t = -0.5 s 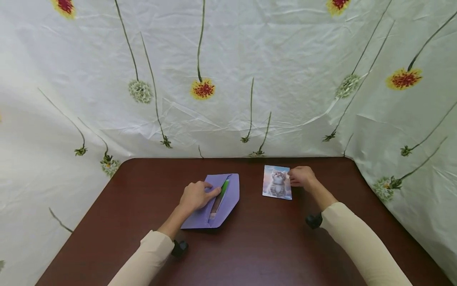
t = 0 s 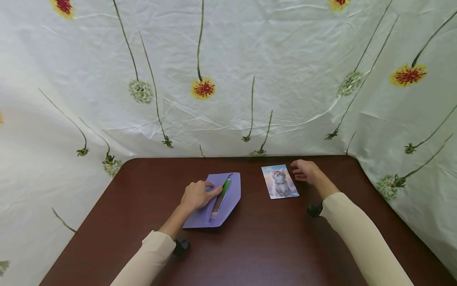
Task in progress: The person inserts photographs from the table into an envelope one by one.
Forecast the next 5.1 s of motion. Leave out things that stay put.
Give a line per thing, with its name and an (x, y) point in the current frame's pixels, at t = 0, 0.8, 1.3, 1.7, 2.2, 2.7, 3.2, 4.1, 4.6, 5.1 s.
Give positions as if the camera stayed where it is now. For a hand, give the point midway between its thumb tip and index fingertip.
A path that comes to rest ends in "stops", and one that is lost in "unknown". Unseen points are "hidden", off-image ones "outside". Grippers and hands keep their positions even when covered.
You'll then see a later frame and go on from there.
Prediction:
kitten photograph: (280, 182) (280, 182) (277, 187) (276, 190) (277, 193) (278, 195) (277, 193) (266, 183) (250, 185) (236, 190)
right hand: (282, 164) (277, 164) (275, 167) (276, 170) (276, 174) (278, 176) (279, 175) (272, 169) (257, 171) (244, 176)

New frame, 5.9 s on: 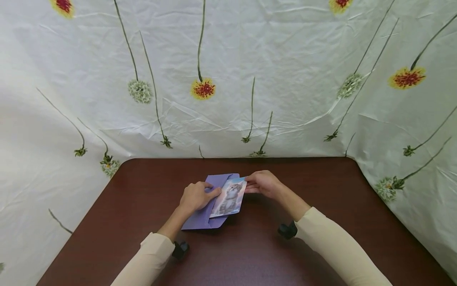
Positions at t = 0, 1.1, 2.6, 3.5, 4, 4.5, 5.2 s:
kitten photograph: (229, 197) (224, 197) (222, 198) (220, 198) (219, 198) (221, 199) hidden
right hand: (235, 180) (227, 183) (219, 193) (216, 190) (215, 190) (227, 182) unknown

